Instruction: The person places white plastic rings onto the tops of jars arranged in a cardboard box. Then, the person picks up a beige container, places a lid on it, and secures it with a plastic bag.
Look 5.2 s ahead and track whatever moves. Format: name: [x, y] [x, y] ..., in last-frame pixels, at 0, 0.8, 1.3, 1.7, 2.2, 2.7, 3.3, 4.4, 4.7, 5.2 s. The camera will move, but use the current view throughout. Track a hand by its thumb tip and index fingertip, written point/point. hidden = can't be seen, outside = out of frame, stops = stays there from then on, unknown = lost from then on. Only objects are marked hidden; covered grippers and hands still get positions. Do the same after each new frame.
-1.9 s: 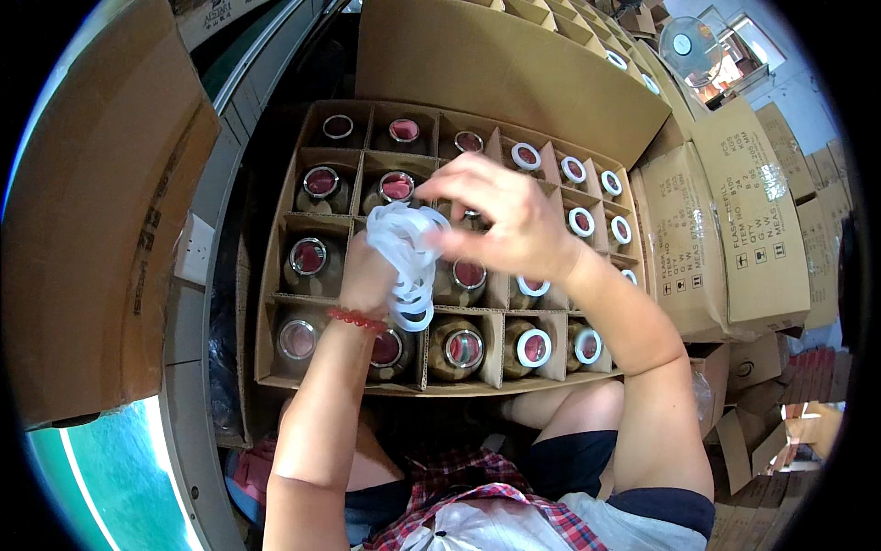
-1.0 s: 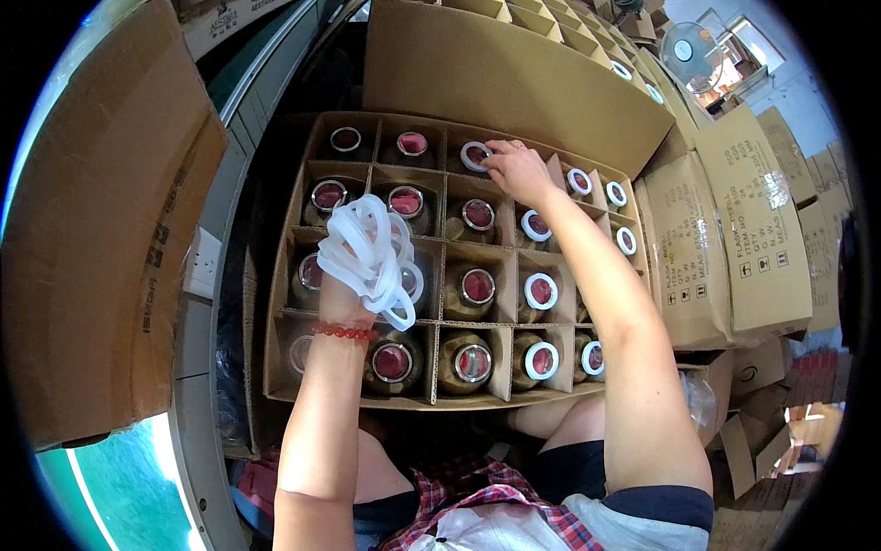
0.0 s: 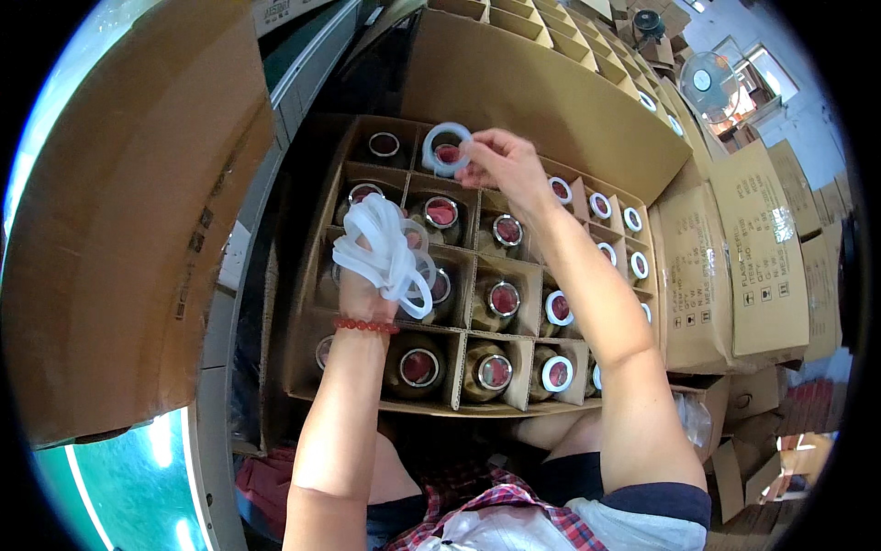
bunch of white plastic rings: [383, 252] [374, 247] [369, 247] [369, 245] [366, 245] [404, 257] [407, 258] [383, 243] [369, 239] [386, 248]
white plastic ring: hidden hidden hidden hidden [379, 183] [390, 143] stops
white plastic ring: hidden hidden hidden hidden hidden hidden hidden [421, 171] [442, 211] [442, 211]
left hand: [375, 220]/[385, 205] [354, 216]/[371, 205] [357, 217]/[367, 207] [352, 219]/[363, 209] [350, 217]/[361, 204] [404, 223]/[413, 210] [403, 225]/[421, 215] [384, 216]/[388, 209] [356, 215]/[360, 201] [384, 219]/[392, 208]
right hand: [465, 147]/[463, 150] [463, 169]/[450, 157] [459, 162]/[448, 152] [460, 161]/[452, 145] [397, 174]/[391, 170] [399, 133]/[404, 128] [408, 160]/[400, 151] [438, 191]/[434, 188] [458, 231]/[452, 217] [461, 225]/[446, 190]

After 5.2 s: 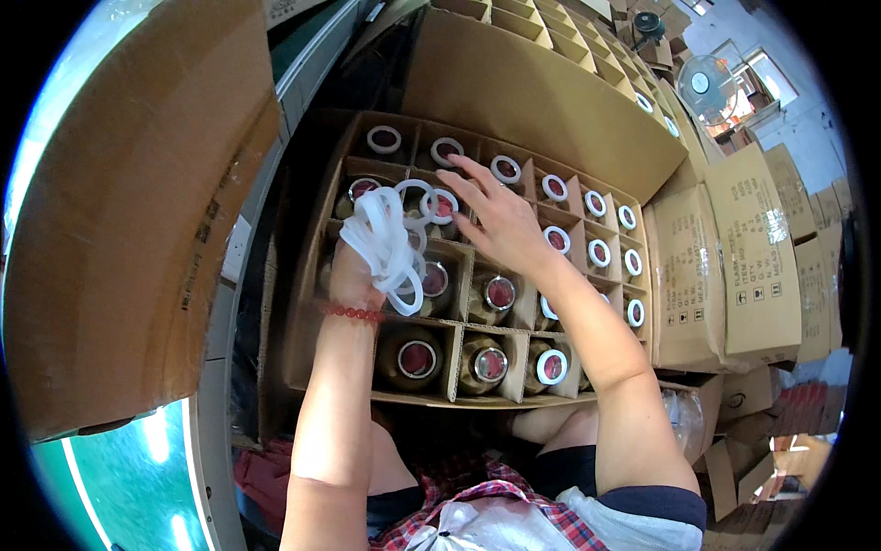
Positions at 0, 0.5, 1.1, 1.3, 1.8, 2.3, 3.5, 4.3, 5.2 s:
bunch of white plastic rings: [384, 241] [388, 241] [369, 237] [377, 238] [413, 243] [387, 224] [359, 324] [355, 328] [361, 347]
white plastic ring: [416, 202] [505, 219] stops
white plastic ring: hidden hidden hidden hidden [461, 255] [505, 283] [498, 290] stops
white plastic ring: hidden hidden hidden hidden [430, 279] [480, 341] [481, 345] [488, 350] hidden
left hand: [383, 212]/[390, 202] [384, 212]/[394, 197] [367, 209]/[381, 196] [374, 209]/[387, 198] [401, 222]/[424, 212] [379, 201]/[401, 200] [354, 306]/[371, 293] [348, 309]/[363, 291] [372, 329]/[391, 311]
right hand: [458, 219]/[443, 184] [518, 235]/[511, 219] [520, 246]/[513, 226] [475, 261]/[470, 242] [476, 253]/[474, 244] [519, 275]/[520, 272] [473, 343]/[478, 325] [503, 353]/[505, 343] [422, 348]/[411, 326]

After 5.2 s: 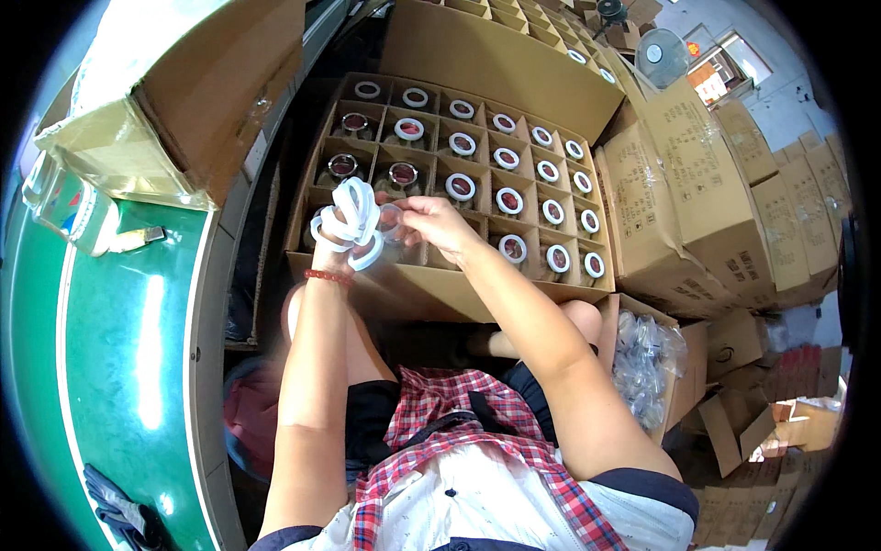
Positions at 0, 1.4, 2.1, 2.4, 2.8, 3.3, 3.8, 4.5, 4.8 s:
bunch of white plastic rings: [350, 219] [330, 217] [328, 213] [332, 216] [358, 226] [338, 222] [361, 232] [353, 225] [349, 222]
left hand: [359, 198]/[374, 192] [324, 191]/[335, 184] [325, 188]/[333, 184] [339, 194]/[348, 191] [371, 205]/[378, 204] [346, 205]/[359, 200] [369, 216]/[379, 216] [371, 209]/[381, 208] [364, 197]/[371, 195]
right hand: [398, 215]/[389, 205] [418, 243]/[412, 231] [422, 251]/[411, 240] [419, 247]/[411, 238] [413, 252]/[397, 241] [398, 247]/[391, 238] [414, 254]/[403, 242] [388, 215]/[382, 212] [399, 202]/[394, 200]

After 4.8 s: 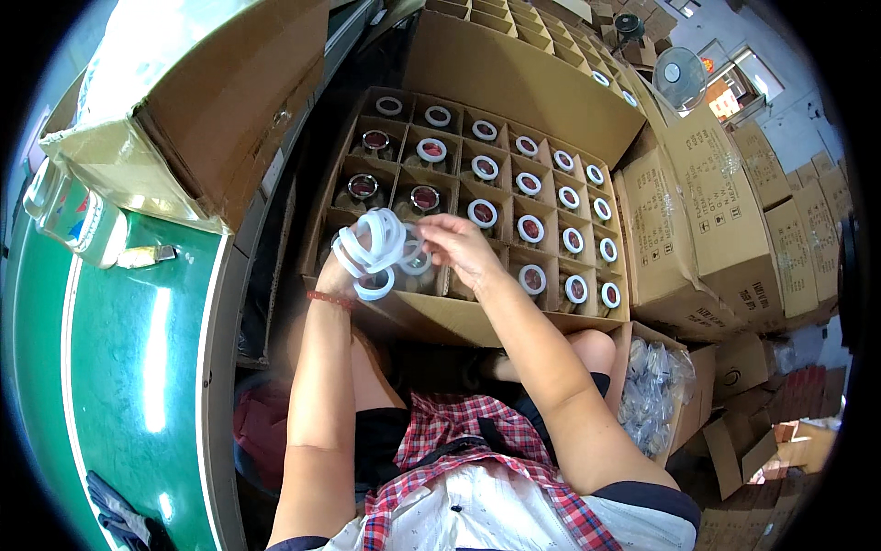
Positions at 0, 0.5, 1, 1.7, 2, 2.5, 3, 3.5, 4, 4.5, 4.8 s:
bunch of white plastic rings: [370, 248] [342, 233] [347, 233] [349, 232] [351, 237] [352, 229] [351, 228] [350, 226] [334, 232] [323, 232] [321, 231]
white plastic ring: [406, 244] [424, 194] stops
white plastic ring: hidden hidden hidden hidden [367, 212] [397, 119] [381, 143] stops
left hand: [387, 223]/[393, 221] [337, 211]/[350, 209] [349, 210]/[357, 208] [342, 209]/[355, 206] [347, 208]/[356, 205] [345, 206]/[351, 202] [346, 203]/[350, 200] [340, 201]/[348, 201] [320, 206]/[328, 207] [307, 210]/[319, 208] [302, 210]/[316, 207]
right hand: [422, 229]/[416, 225] [442, 207]/[435, 196] [443, 209]/[436, 199] [432, 182]/[427, 167] [374, 205]/[374, 220] [397, 131]/[399, 126] [395, 152]/[389, 147] [380, 154]/[378, 146] [363, 161]/[363, 164] [383, 194]/[380, 185] [380, 202]/[375, 196]

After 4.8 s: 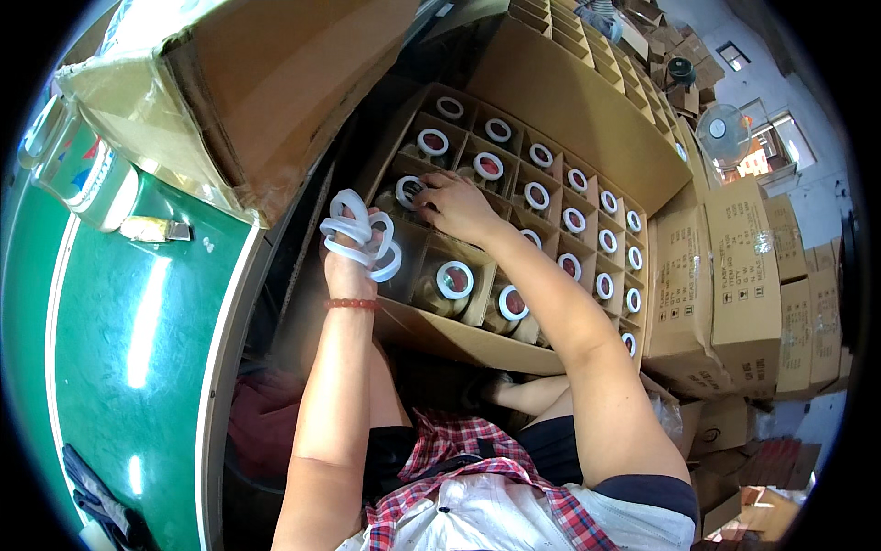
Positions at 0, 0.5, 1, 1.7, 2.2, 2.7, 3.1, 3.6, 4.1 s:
bunch of white plastic rings: [359, 233] [355, 232] [360, 240] [319, 244] [317, 245] [325, 250] [351, 312] hidden hidden
white plastic ring: hidden hidden [376, 236] [389, 252] [382, 251] [382, 255] [389, 262] [401, 273] [401, 273]
left hand: [344, 206]/[357, 204] [342, 206]/[353, 201] [361, 209]/[365, 199] [316, 219]/[316, 216] [311, 218]/[316, 216] [321, 225]/[327, 223] [345, 270]/[329, 223] [230, 13]/outside unknown
right hand: [426, 211]/[421, 203] [412, 206]/[405, 190] [377, 218]/[374, 214] [403, 275]/[400, 265] [397, 275]/[393, 266] [398, 265]/[386, 255] [385, 265]/[370, 247] [451, 337]/[448, 310] [600, 459]/[605, 451]

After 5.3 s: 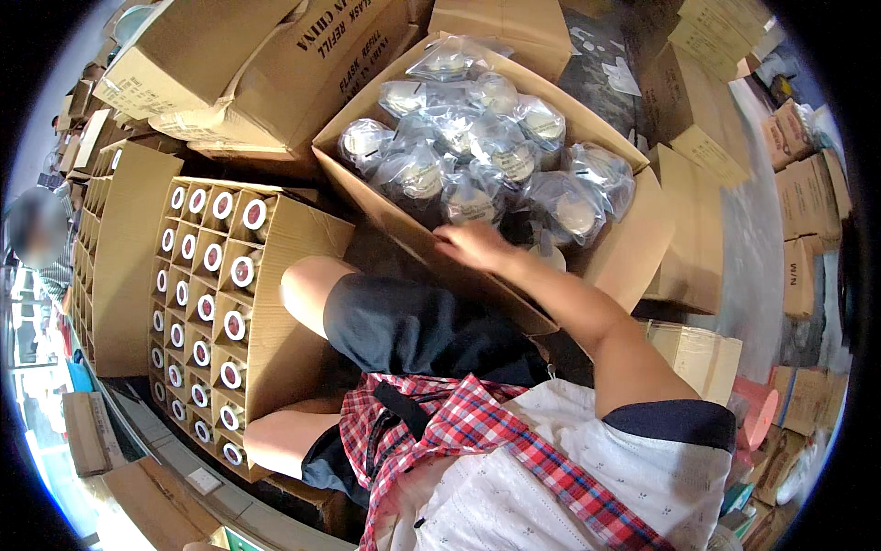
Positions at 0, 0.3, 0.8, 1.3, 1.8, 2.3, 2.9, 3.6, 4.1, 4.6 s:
bunch of clear plastic bags: [584, 193] [584, 191] [570, 180] [579, 162] [525, 165] [504, 196] [470, 134] [486, 211] [461, 195] [435, 168]
clear plastic bag: [493, 96] [493, 96] [493, 96] [493, 96] [493, 96] [507, 100] [474, 76] [521, 76] stops
left hand: [288, 342]/[263, 316] [211, 360]/[176, 323] [455, 228]/[439, 181] [459, 201]/[457, 191] [488, 234]/[492, 207] [427, 187]/[419, 146] [454, 169]/[449, 131] [470, 253]/[483, 233] [420, 195]/[421, 176] [403, 170]/[365, 166]
right hand: [446, 242]/[450, 241] [577, 201]/[602, 168] [596, 171]/[596, 165] [605, 147]/[606, 135] [486, 161]/[481, 144] [510, 115]/[504, 97] [435, 141]/[422, 136] [457, 60]/[459, 30] [445, 133]/[429, 108] [411, 135]/[401, 135]

